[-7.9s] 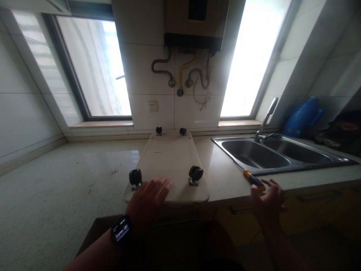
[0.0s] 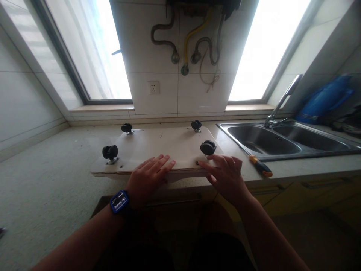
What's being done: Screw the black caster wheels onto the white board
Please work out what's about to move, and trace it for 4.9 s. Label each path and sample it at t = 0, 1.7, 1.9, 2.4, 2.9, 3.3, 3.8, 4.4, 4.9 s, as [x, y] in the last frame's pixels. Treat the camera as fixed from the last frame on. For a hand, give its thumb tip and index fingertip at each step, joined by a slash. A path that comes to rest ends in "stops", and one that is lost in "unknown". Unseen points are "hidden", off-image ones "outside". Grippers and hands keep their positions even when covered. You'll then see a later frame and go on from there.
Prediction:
orange and black screwdriver: [256, 163] [270, 135] [258, 125] [219, 131] [212, 132] [206, 132] [209, 133] [211, 133] [208, 132]
right hand: [209, 172]/[201, 163] [281, 137]/[294, 124] [272, 113]/[289, 90] [224, 120]/[226, 96] [214, 123]/[211, 101] [199, 122]/[202, 105] [206, 117]/[197, 103] [205, 116]/[209, 111] [207, 111]/[199, 98]

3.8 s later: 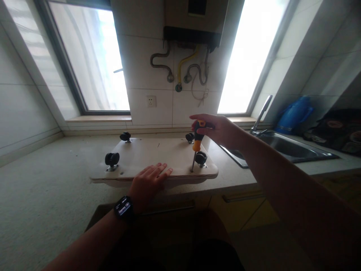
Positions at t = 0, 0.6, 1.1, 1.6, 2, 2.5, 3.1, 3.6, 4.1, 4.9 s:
orange and black screwdriver: [197, 143] [199, 143] [196, 142] [197, 141] [204, 143] [203, 146] [197, 144] [194, 144] [236, 136] hidden
right hand: [196, 131]/[189, 119] [195, 129]/[198, 125] [196, 126]/[190, 115] [198, 126]/[191, 113] [206, 128]/[203, 123] [197, 133]/[205, 133] [187, 130]/[198, 131] [191, 132]/[191, 124] [244, 113]/[245, 114] [214, 172]/[210, 165]

